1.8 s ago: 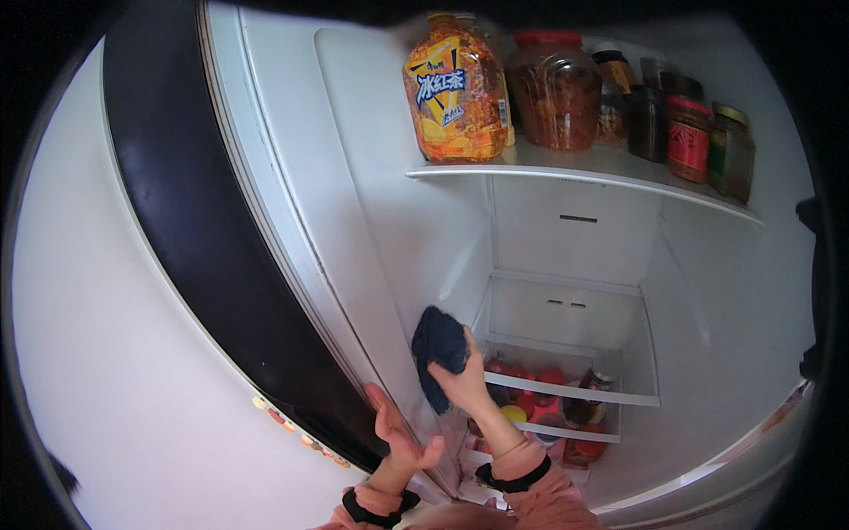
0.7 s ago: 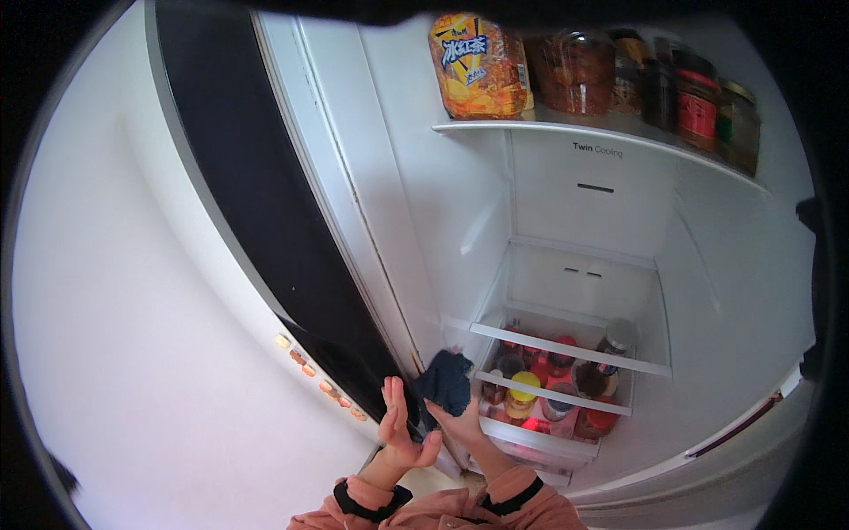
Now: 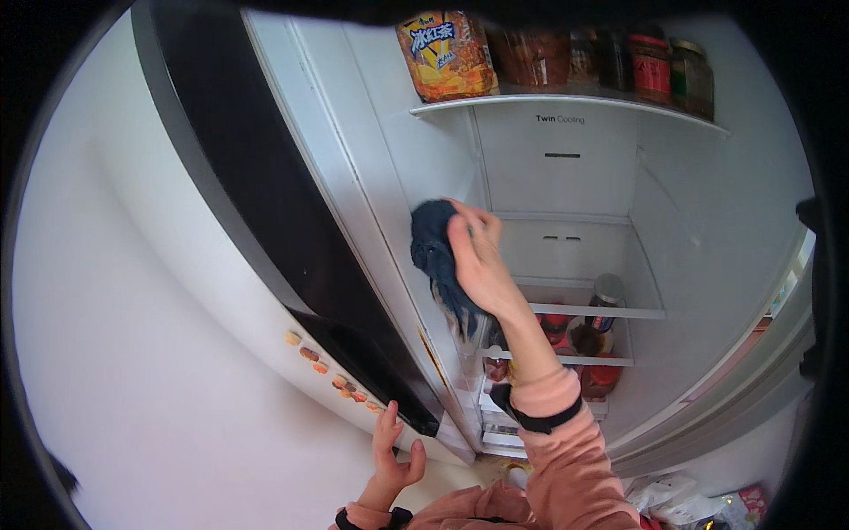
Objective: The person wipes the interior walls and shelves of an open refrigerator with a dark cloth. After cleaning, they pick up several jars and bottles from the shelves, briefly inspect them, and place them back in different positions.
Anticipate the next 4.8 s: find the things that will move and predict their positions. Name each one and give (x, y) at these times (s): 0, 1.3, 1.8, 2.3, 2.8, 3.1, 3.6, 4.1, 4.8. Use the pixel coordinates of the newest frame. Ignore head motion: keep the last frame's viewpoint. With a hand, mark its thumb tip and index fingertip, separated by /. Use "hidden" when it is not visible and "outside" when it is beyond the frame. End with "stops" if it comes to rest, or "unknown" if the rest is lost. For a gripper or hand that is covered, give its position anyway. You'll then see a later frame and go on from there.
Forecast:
dark blue cloth: (440, 258) (449, 227) (443, 365) (518, 442) (503, 440) (494, 438) (515, 418) (500, 402) (512, 337)
left hand: (412, 441)/(399, 422) (413, 411)/(404, 398) (447, 408)/(434, 390) (450, 437)/(457, 428) (477, 436)/(473, 431) (467, 415)/(483, 422) (490, 432)/(475, 425) (512, 439)/(511, 422) (511, 341)/(497, 328)
right hand: (442, 226)/(452, 206) (445, 214)/(454, 211) (438, 369)/(445, 349) (524, 431)/(521, 429) (516, 418)/(508, 415) (509, 408)/(497, 404) (538, 390)/(542, 387) (511, 399)/(512, 386) (508, 378)/(525, 314)

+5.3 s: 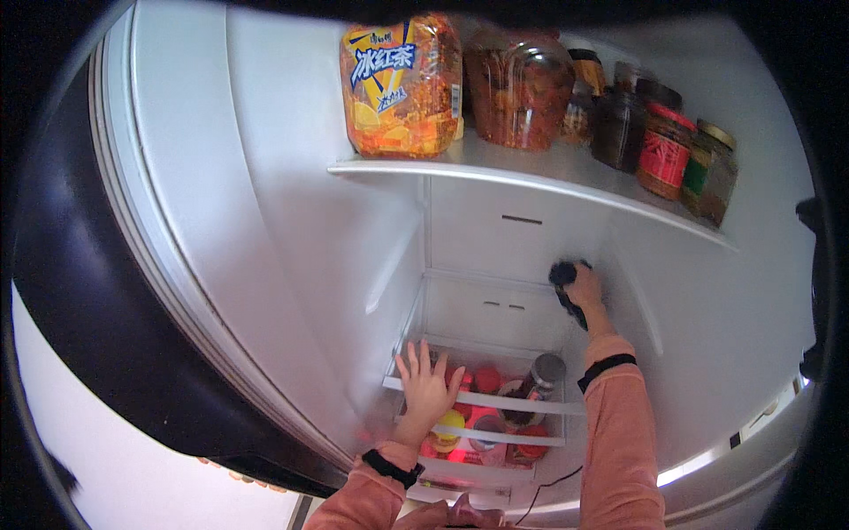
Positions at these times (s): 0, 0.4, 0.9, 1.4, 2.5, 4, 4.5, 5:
dark blue cloth: (568, 286) (529, 292) (442, 288) (424, 335) (427, 400) (409, 198) (371, 223) (395, 222)
left hand: (458, 371)/(443, 353) (460, 376)/(447, 353) (459, 376)/(435, 347) (466, 379)/(429, 343) (418, 430)/(395, 398) (403, 299)/(384, 259) (416, 306)/(404, 273) (419, 346)/(411, 310)
right hand: (564, 284)/(574, 265) (517, 281)/(526, 279) (438, 287)/(429, 274) (426, 342)/(413, 330) (431, 409)/(410, 385) (409, 145)/(412, 142) (356, 230)/(369, 191) (377, 182)/(384, 158)

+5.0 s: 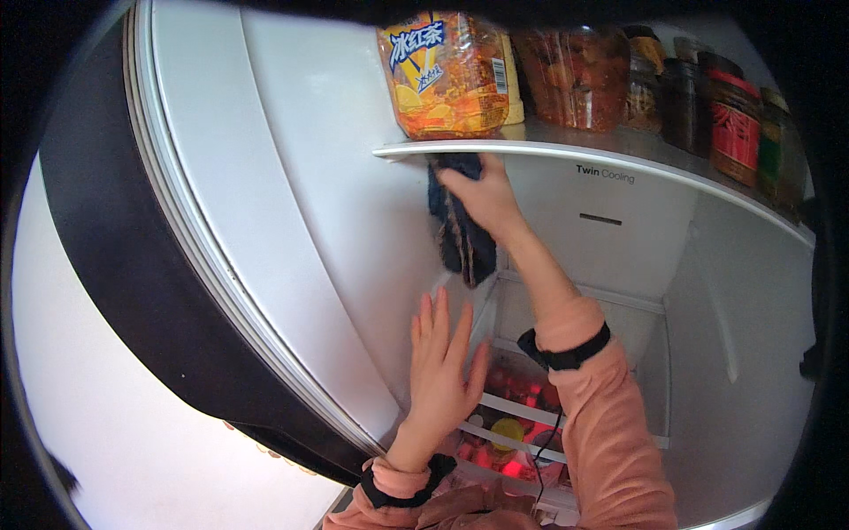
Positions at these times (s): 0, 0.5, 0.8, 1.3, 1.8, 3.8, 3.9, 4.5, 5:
dark blue cloth: (460, 216) (376, 250) (410, 368) (338, 276) (421, 451) (451, 479) (452, 478) (567, 518) (424, 469)
left hand: (476, 349)/(470, 309) (433, 407)/(444, 397) (401, 439)/(395, 431) (353, 452)/(343, 451) (362, 457)/(353, 451) outside outside outside/(424, 525) outside
right hand: (439, 173)/(448, 149) (366, 287)/(355, 221) (411, 399)/(388, 347) (320, 322)/(328, 245) (406, 472)/(424, 439) (442, 488)/(444, 482) (443, 488)/(445, 481) (539, 527)/(555, 516) (408, 486)/(429, 463)

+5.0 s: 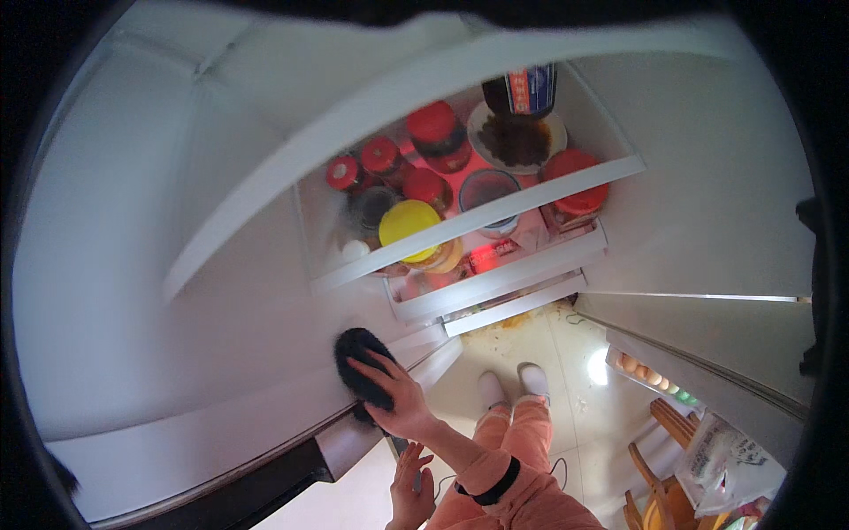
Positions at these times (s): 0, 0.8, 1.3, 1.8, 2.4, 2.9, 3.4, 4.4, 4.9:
dark blue cloth: (363, 368) (454, 339) (581, 293) (617, 342) (601, 324) (667, 371) (579, 402) hidden hidden
left hand: (428, 470)/(431, 459) (443, 436)/(445, 426) (457, 432)/(458, 414) (479, 440)/(487, 429) (471, 440)/(479, 430) (492, 449)/(498, 432) (519, 397)/(589, 368) (554, 58)/(449, 10) (531, 89)/(419, 32)
right hand: (371, 403)/(357, 360) (450, 347)/(449, 338) (576, 306)/(576, 289) (607, 373)/(625, 337) (598, 333)/(607, 317) (641, 400)/(691, 357) (548, 477)/(627, 396) unknown

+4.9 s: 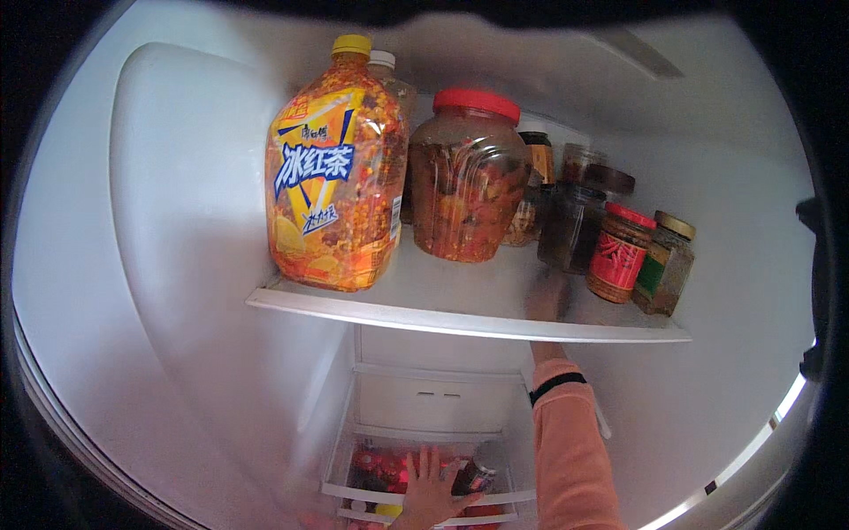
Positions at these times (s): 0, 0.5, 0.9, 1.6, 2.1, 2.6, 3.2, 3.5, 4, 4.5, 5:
dark blue cloth: (549, 294) (578, 340) (592, 359) (498, 294) (475, 281) (434, 295) (385, 312) (362, 320) stops
right hand: (535, 286)/(545, 274) (559, 348)/(563, 338) (571, 369)/(578, 361) (473, 293)/(498, 277) (463, 286)/(472, 266) (379, 277)/(382, 263) (369, 295)/(373, 278) (361, 316)/(363, 298) (368, 313)/(366, 301) (369, 315)/(366, 299) (361, 316)/(362, 304)

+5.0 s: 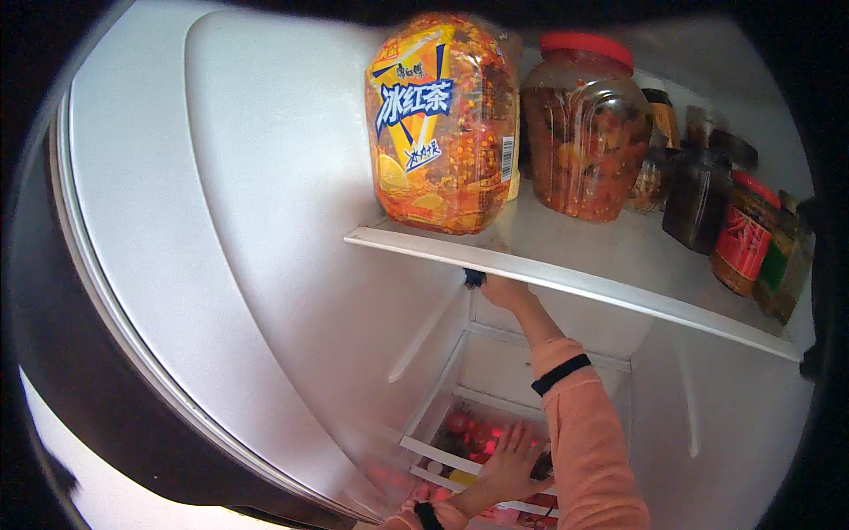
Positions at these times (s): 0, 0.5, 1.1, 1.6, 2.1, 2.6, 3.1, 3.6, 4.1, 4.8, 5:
dark blue cloth: (474, 277) (473, 282) (485, 287) (469, 284) (463, 289) (495, 285) (483, 318) (574, 351) (551, 346) (449, 403) (472, 407)
left hand: (550, 481)/(539, 438) (547, 486)/(538, 441) (547, 483)/(538, 438) (553, 481)/(542, 435) (554, 476)/(542, 435) (507, 443)/(493, 410) (479, 424)/(464, 403) (471, 418)/(459, 401) (464, 420)/(460, 404) (456, 416)/(444, 397) (465, 417)/(448, 394)
right hand: (478, 274)/(481, 262) (471, 279)/(476, 259) (484, 283)/(485, 265) (479, 279)/(470, 268) (473, 302)/(457, 287) (494, 305)/(494, 277) (474, 331)/(478, 321) (567, 351)/(575, 347) (545, 346)/(551, 343) (454, 425)/(447, 406) (480, 421)/(471, 403)

